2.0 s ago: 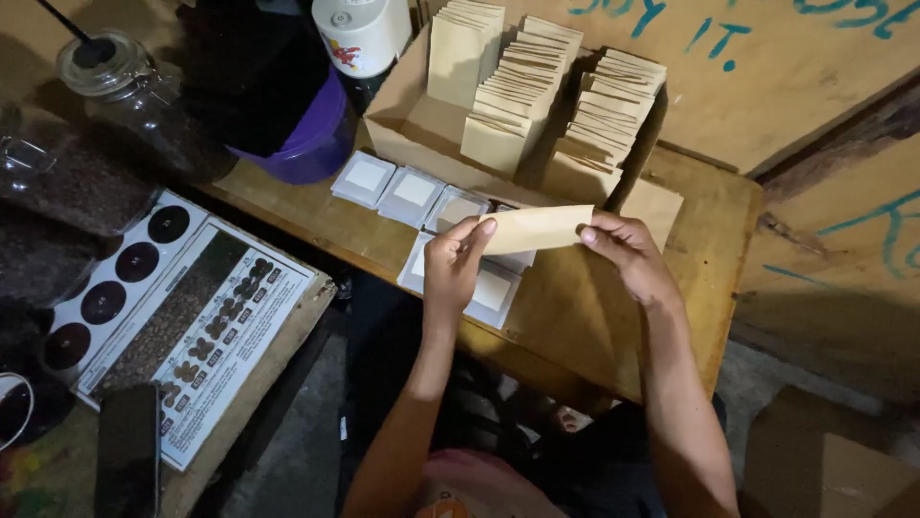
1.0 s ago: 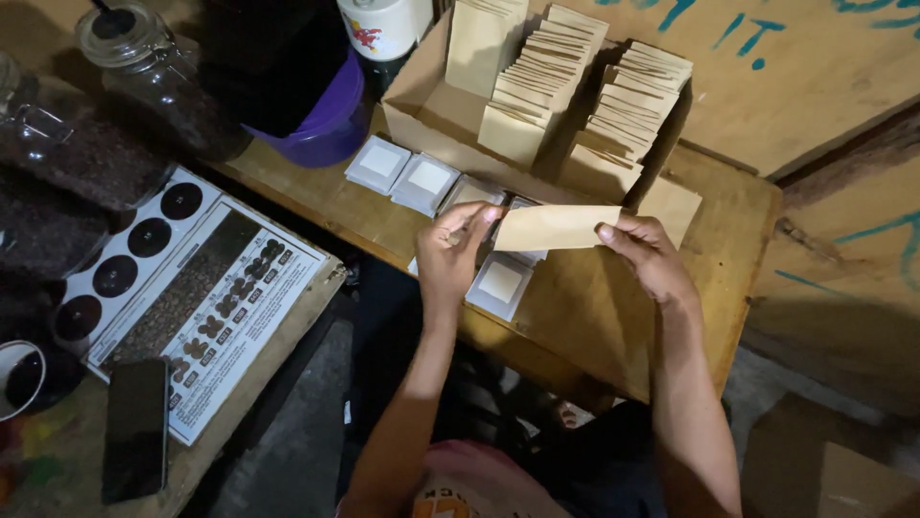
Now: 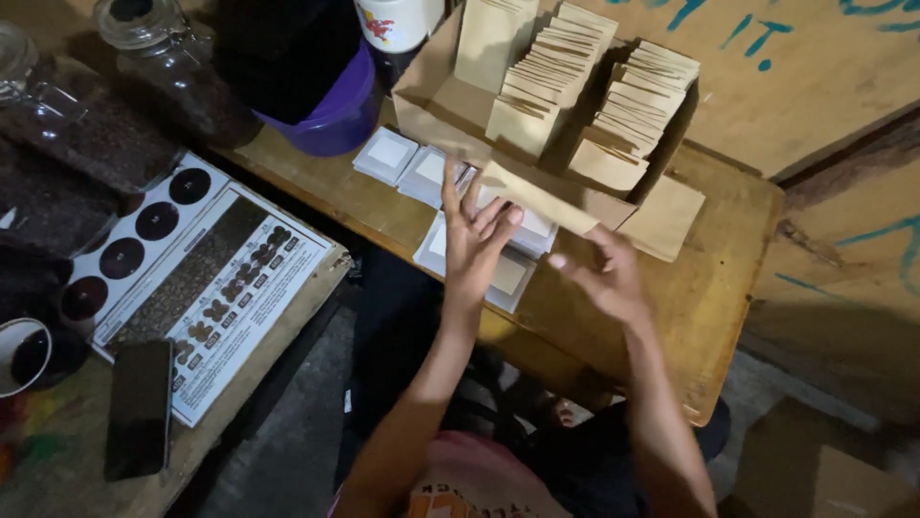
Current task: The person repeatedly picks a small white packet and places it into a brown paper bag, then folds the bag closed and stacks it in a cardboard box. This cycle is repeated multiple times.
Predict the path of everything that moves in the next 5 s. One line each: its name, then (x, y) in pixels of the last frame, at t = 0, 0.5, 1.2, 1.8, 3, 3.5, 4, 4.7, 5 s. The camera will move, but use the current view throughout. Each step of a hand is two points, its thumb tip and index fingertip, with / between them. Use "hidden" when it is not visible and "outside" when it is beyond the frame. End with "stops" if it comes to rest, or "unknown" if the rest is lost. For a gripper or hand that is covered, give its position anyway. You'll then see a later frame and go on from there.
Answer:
brown paper bag: (540, 200) (518, 215) (467, 207) (454, 207) (501, 222) (499, 226) (508, 230) (561, 257) (559, 273)
small white packet: (507, 278) (507, 278) (507, 278) (501, 276) (566, 263) (551, 255) hidden hidden hidden
left hand: (522, 208)/(448, 151) (548, 221)/(467, 165) (472, 219)/(420, 194) (465, 202)/(405, 179) (521, 225)/(451, 189) (510, 211)/(452, 196) (506, 222)/(461, 208) (521, 229)/(502, 188) (547, 256)/(545, 257)
right hand: (547, 267)/(557, 221) (527, 283)/(530, 233) (481, 285)/(539, 278) (491, 297)/(542, 265) (563, 274)/(557, 256) (555, 266)/(563, 255) (561, 280)/(548, 265) (573, 250)/(590, 223) (571, 246)/(573, 250)

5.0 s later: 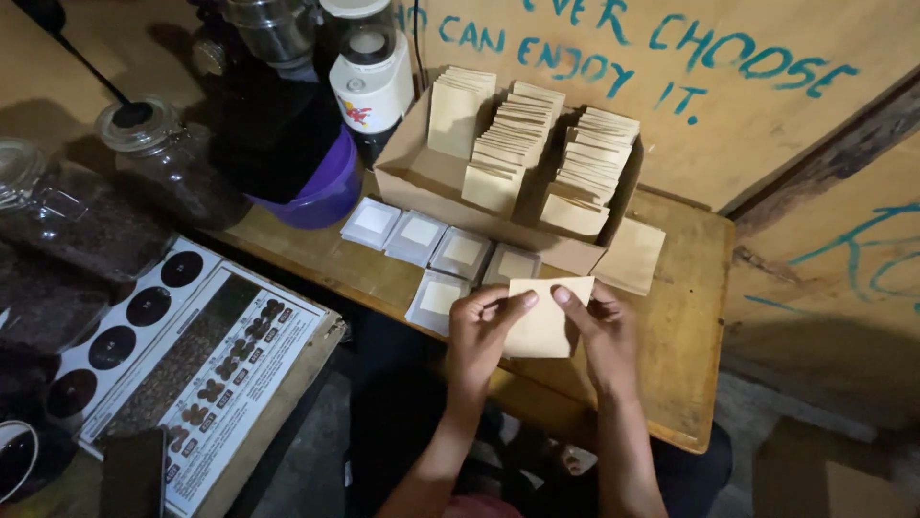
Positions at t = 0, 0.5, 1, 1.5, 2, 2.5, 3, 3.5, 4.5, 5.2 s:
brown paper bag: (545, 317) (561, 280) (548, 275) (560, 288) (533, 227) (491, 122) (449, 102) (453, 121) stops
left hand: (532, 302)/(530, 303) (538, 306)/(528, 286) (526, 305)/(514, 281) (524, 293)/(522, 287) (509, 215)/(507, 207) (450, 96)/(452, 86) (408, 89)/(417, 68) (418, 106)/(422, 98) (448, 139)/(450, 122) (544, 213)/(543, 191)
right hand: (553, 291)/(555, 295) (565, 287)/(573, 285) (563, 312)/(554, 280) (590, 278)/(570, 293) (573, 218)/(577, 228) (515, 101)/(519, 95) (473, 77)/(466, 74) (470, 102)/(474, 98) (608, 114)/(610, 105) (633, 245)/(672, 241)

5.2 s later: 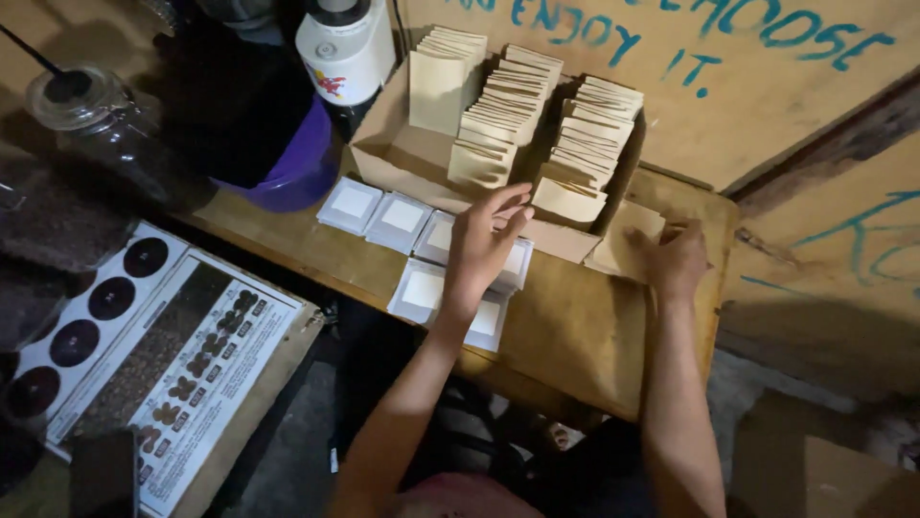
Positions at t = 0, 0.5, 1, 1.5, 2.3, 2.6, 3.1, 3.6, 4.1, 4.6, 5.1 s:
brown paper bag: (628, 240) (636, 241) (682, 207) (570, 249) (558, 255) (556, 257) (566, 263) (565, 263) (566, 267) (558, 270) (550, 278)
left hand: (531, 210)/(531, 185) (537, 243)/(537, 219) (579, 275)/(559, 232) (533, 260)/(530, 271) (513, 256)/(516, 260) (508, 258)/(512, 258) (518, 259)/(521, 260) (526, 270)/(527, 272) (517, 264)/(520, 268) (516, 273)/(515, 261) (514, 291)/(503, 265)
right hand: (629, 236)/(670, 232) (670, 228)/(687, 222) (690, 207)/(697, 204) (612, 234)/(627, 222) (595, 248)/(621, 229) (589, 254)/(606, 234) (591, 257)/(594, 254) (611, 273)/(597, 251) (606, 252)/(600, 254) (592, 253)/(582, 246) (590, 254)/(583, 252)

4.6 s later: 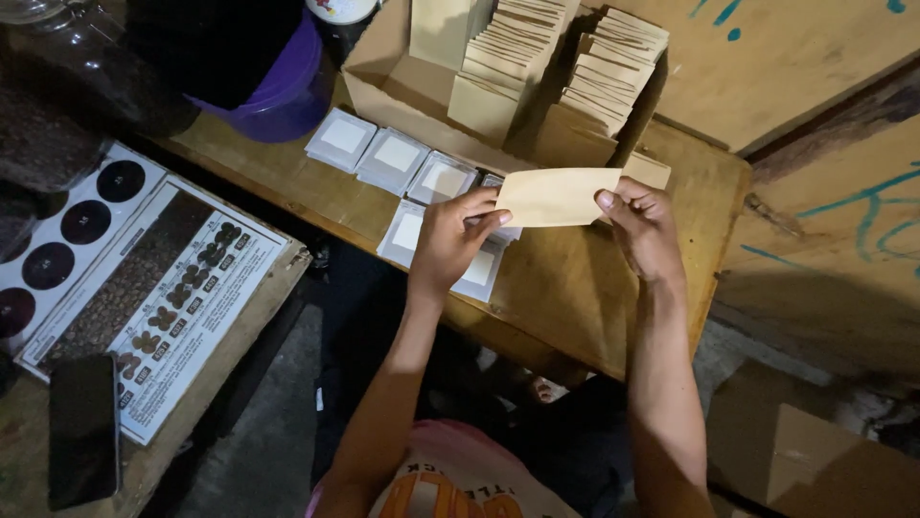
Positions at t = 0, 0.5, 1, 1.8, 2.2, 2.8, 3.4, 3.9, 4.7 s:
brown paper bag: (558, 197) (553, 202) (537, 184) (472, 204) (478, 207) (445, 193) (466, 209) (485, 223) (457, 222)
left hand: (512, 211)/(511, 198) (508, 231)/(498, 203) (483, 209)/(448, 159) (485, 196)/(437, 149) (509, 221)/(440, 161) (457, 200)/(404, 173) (488, 209)/(418, 178) (508, 223)/(445, 175) (484, 202)/(424, 165)
right hand: (596, 195)/(586, 188) (593, 196)/(585, 194) (576, 213)/(574, 188) (504, 283)/(509, 250) (499, 279)/(502, 251) (518, 267)/(521, 259) (494, 268)/(491, 259) (500, 285)/(501, 255) (505, 289)/(499, 267)

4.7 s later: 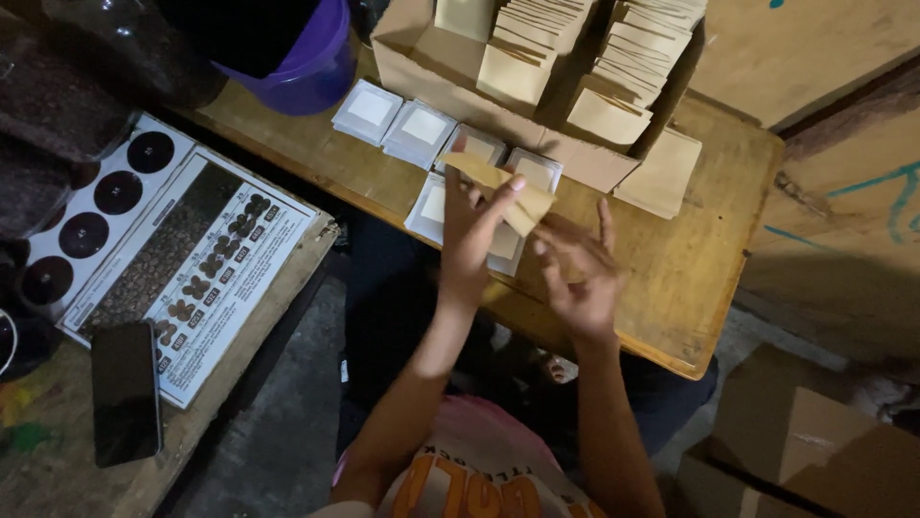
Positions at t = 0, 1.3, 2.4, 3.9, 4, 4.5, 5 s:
brown paper bag: (500, 190) (459, 182) (485, 188) (561, 206) (589, 192) (529, 190) (548, 200)
small white packet: (505, 245) (497, 251) (554, 227) hidden hidden hidden hidden
left hand: (536, 165)/(466, 133) (475, 168)/(413, 141) (500, 168)/(437, 154) (508, 185)/(526, 188) (506, 176)/(503, 169) (503, 179)/(508, 181) (528, 174)/(517, 166)
right hand: (546, 258)/(538, 236) (484, 278)/(530, 248) (550, 233)/(560, 224) (556, 220)/(580, 199) (578, 206)/(604, 180) (527, 238)/(544, 210) (582, 175)/(580, 204)

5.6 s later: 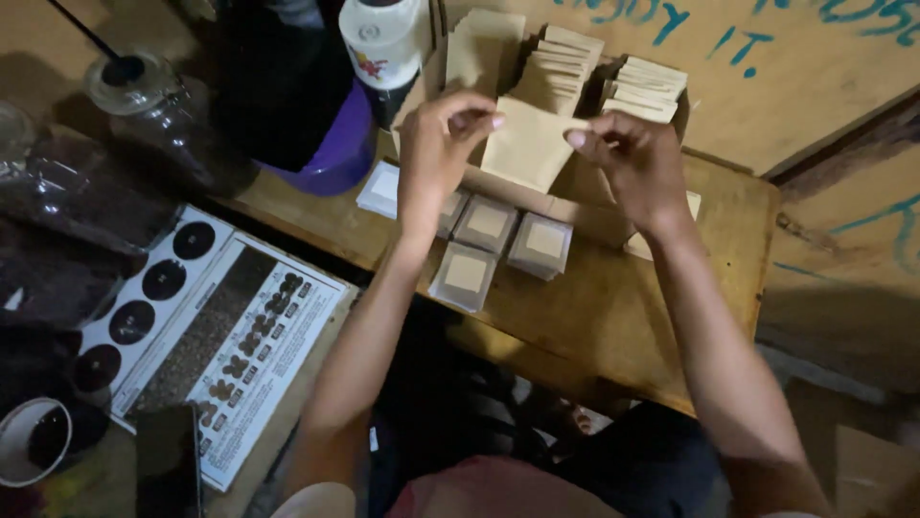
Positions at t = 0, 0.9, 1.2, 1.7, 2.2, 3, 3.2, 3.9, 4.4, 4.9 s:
brown paper bag: (532, 144) (464, 66) (467, 73) (467, 78) stops
brown paper bag: (687, 213) (687, 213) (687, 213) (687, 213) (687, 213) (687, 213) (665, 225) (685, 192) (603, 238) (586, 243)
left hand: (501, 122)/(496, 112) (425, 54)/(437, 47) (441, 72)/(443, 66) (441, 82)/(444, 80) (459, 82)/(460, 59) (525, 155)/(513, 133) (543, 183)/(533, 160) (637, 271)/(606, 214) (571, 252)/(567, 257) (548, 253)/(546, 258)
right hand: (570, 133)/(576, 152) (492, 46)/(491, 42) (497, 52)/(503, 60) (507, 45)/(504, 46) outside/(568, 45) (676, 221)/(700, 212) (684, 219)/(716, 214) (687, 199)/(708, 179) (645, 226)/(658, 213) (633, 236)/(654, 221)

